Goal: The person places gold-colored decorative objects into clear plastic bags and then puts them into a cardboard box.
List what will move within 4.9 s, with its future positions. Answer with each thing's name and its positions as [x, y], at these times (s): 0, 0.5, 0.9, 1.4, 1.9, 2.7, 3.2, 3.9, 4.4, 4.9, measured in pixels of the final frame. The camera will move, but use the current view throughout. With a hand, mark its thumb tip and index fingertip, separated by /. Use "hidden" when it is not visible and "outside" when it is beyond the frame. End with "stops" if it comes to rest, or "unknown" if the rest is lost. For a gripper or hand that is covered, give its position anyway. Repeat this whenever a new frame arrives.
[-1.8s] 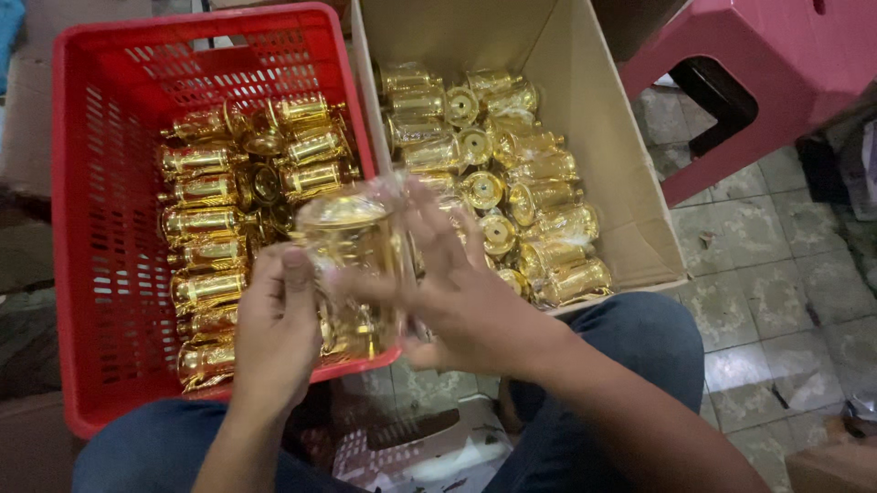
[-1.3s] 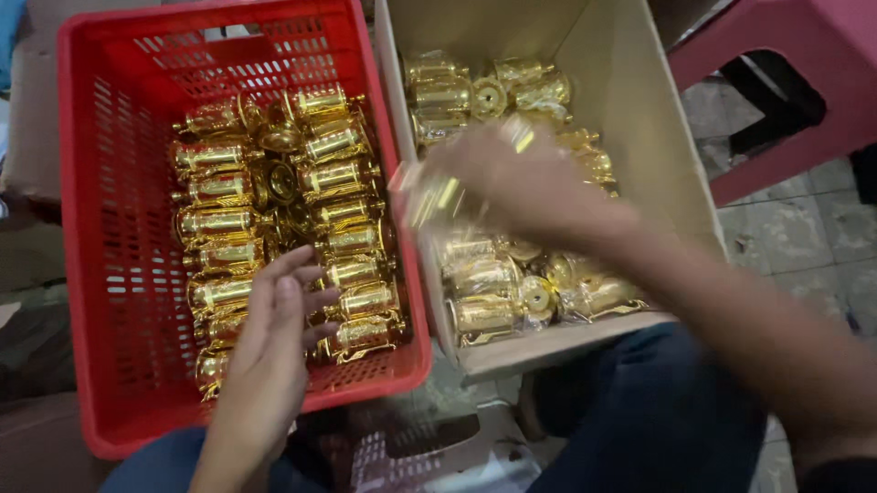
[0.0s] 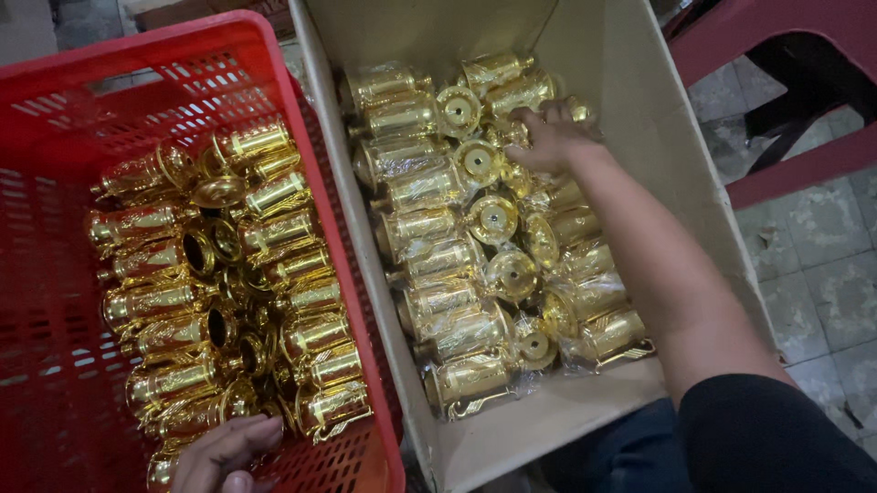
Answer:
clear plastic bag: hidden hidden hidden hidden hidden hidden outside outside outside [266, 411]
left hand: [240, 469]/[271, 431] [267, 466]/[289, 430] [275, 466]/[296, 430] [280, 462]/[306, 429] [257, 446]/[288, 409] outside outside outside outside outside/[139, 443]
right hand: [503, 149]/[513, 113] [504, 151]/[512, 108] [506, 152]/[522, 129] [501, 147]/[513, 119] [514, 131]/[538, 79] outside/[388, 491] [421, 462]/[395, 424] [445, 476]/[421, 407] outside [411, 387]/[402, 354]

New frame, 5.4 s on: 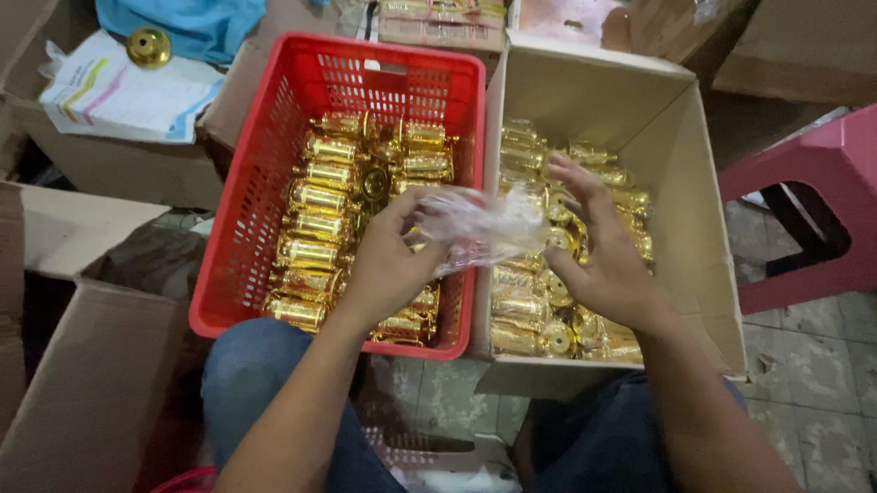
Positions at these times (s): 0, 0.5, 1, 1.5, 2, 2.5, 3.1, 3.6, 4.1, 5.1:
clear plastic bag: [482, 226] [494, 238] [484, 268] [498, 242] [482, 245] [491, 245] [529, 253] [538, 263] [432, 194] [478, 249]
left hand: [460, 240]/[455, 205] [453, 221]/[456, 228] [487, 251]/[484, 251] [462, 254]/[470, 246] [461, 248]/[455, 233] [454, 222]/[458, 217] [580, 384]/[566, 376] [453, 205]/[453, 206] [320, 158]/[320, 158] [458, 237]/[423, 225]
right hand: [547, 250]/[544, 174] [540, 267]/[535, 263] [485, 310]/[477, 306] [525, 264]/[522, 241] [493, 297]/[497, 234] [490, 285]/[489, 243] [481, 275]/[520, 263] [478, 318]/[506, 203] [582, 210]/[568, 181] [512, 252]/[503, 244]

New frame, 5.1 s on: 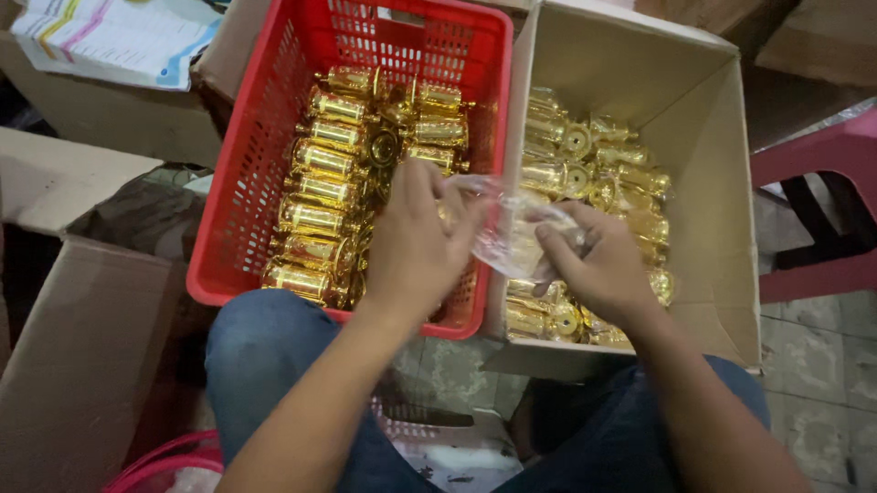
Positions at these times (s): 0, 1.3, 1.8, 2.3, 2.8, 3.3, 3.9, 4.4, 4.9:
clear plastic bag: [507, 226] [298, 108] [290, 109] [246, 97] [129, 96] [83, 74] [89, 67] [245, 57] [449, 116]
gold trophy cup: hidden hidden hidden hidden [389, 104] [305, 111] [276, 95] [349, 128] [496, 229]
round gold lid: hidden hidden hidden hidden hidden hidden hidden [478, 148] [559, 185]
left hand: [489, 212]/[450, 197] [261, 127]/[223, 66] [247, 124]/[204, 58] [242, 111]/[130, 51] [262, 100]/[74, 78] [302, 118]/[38, 70] [294, 99]/[52, 68] [374, 153]/[199, 73] [519, 267]/[422, 127]
right hand: [542, 232]/[532, 222] [327, 182]/[315, 140] [333, 128]/[305, 102] [406, 173]/[427, 163] [412, 137]/[403, 131] [382, 131]/[384, 113] [391, 136]/[384, 126] [480, 146]/[481, 82] [584, 188]/[563, 156]

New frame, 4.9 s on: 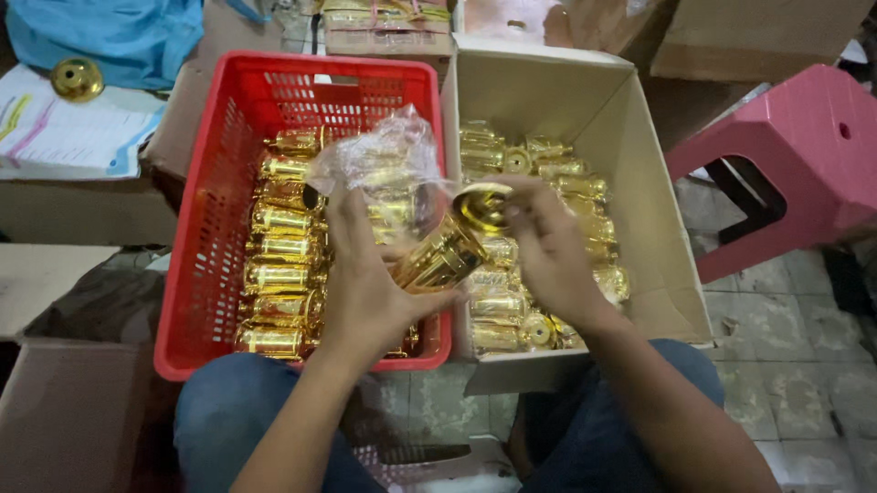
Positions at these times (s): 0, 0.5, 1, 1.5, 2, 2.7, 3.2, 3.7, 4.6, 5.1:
clear plastic bag: [380, 167] [377, 155] [381, 167] [358, 160] [374, 190] [411, 218] [410, 283] [394, 282] [328, 242] [339, 227]
gold trophy cup: [441, 257] [443, 261] [437, 255] [436, 252] [437, 248] [510, 235] [501, 228] [455, 251] [425, 255] [408, 254]
round gold lid: [486, 210] [487, 210] [477, 227] [466, 230] [459, 218] [540, 177] [566, 209] [499, 243] [458, 266] [419, 256]
left hand: [468, 288]/[359, 180] [467, 303]/[373, 184] [465, 286]/[355, 181] [459, 288]/[346, 192] [452, 270]/[347, 186] [380, 261]/[380, 207] [420, 289]/[432, 248] [404, 285]/[418, 231] [377, 272]/[381, 193] [369, 272]/[399, 213]
right hand: [509, 209]/[484, 185] [504, 221]/[467, 190] [482, 247]/[449, 206] [484, 279]/[445, 219] [462, 268]/[461, 211] [537, 222]/[539, 163] [540, 261]/[600, 201] [480, 291]/[516, 255] [436, 285]/[453, 277] [424, 276]/[401, 263]

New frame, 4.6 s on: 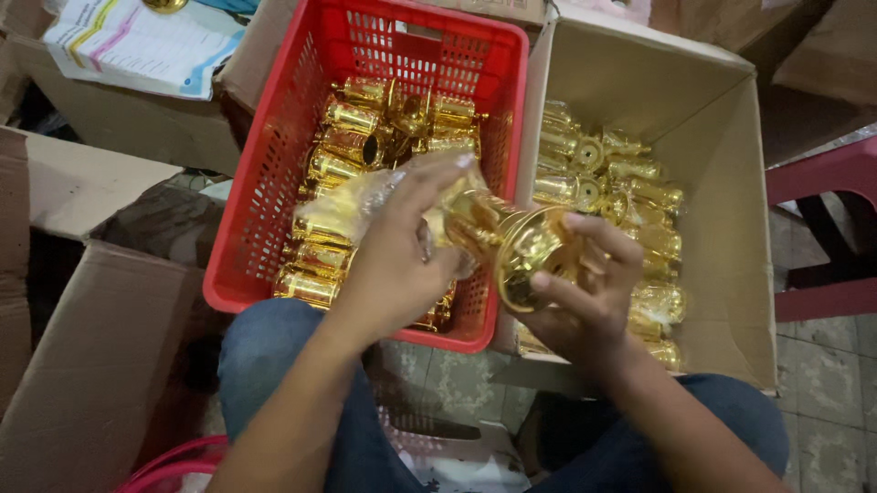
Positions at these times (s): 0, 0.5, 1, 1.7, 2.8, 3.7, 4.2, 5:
clear plastic bag: [404, 205] [414, 191] [475, 212] [597, 178] [604, 165] [552, 238] [552, 230] [540, 237]
gold trophy cup: [504, 240] [482, 234] [486, 220] [570, 189] [607, 155] [527, 265] [518, 240] [527, 260]
round gold lid: [539, 259] [494, 239] [550, 205] [637, 153] [681, 160] [533, 219] [516, 222] [479, 241]
left hand: [448, 247]/[471, 163] [434, 245]/[483, 189] [514, 314]/[586, 279] [521, 243]/[482, 207] [572, 295]/[566, 282] [547, 253]/[504, 198] [547, 274]/[500, 180] [500, 259]/[506, 216]
right hand: [504, 273]/[538, 272] [491, 260]/[477, 243] [500, 254]/[506, 236] [619, 179]/[628, 141] [647, 183]/[684, 167] [550, 248]/[559, 211] [517, 258]/[540, 200] [601, 227]/[592, 198]

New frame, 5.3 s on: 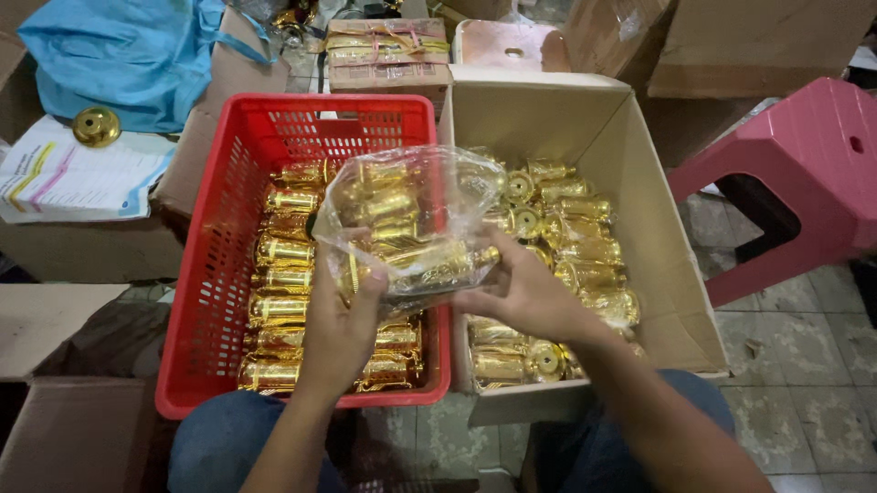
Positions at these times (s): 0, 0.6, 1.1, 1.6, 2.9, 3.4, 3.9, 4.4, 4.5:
clear plastic bag: [408, 226] [412, 236] [413, 218] [389, 212] [425, 249] [436, 255] [434, 277] [431, 330] [431, 330]
gold trophy cup: [418, 270] [413, 271] [420, 259] [407, 255] [437, 298] [448, 307] [437, 316] [435, 346] [435, 344]
round gold lid: [354, 277] [354, 281] [366, 279] [345, 278] [386, 304] [397, 309] [389, 319] [385, 350] hidden
left hand: [376, 272]/[359, 229] [395, 283]/[370, 240] [419, 282]/[371, 226] [381, 261]/[323, 237] [439, 305]/[411, 265] [448, 305]/[431, 263] [372, 259]/[411, 254] [356, 261]/[377, 292] [392, 276]/[408, 311]
right hand: [450, 294]/[467, 224] [447, 301]/[454, 233] [450, 279]/[451, 257] [472, 287]/[468, 302] [467, 237]/[458, 245] [528, 198]/[523, 212] [478, 229]/[448, 266] [450, 275]/[426, 301] [441, 275]/[421, 307]

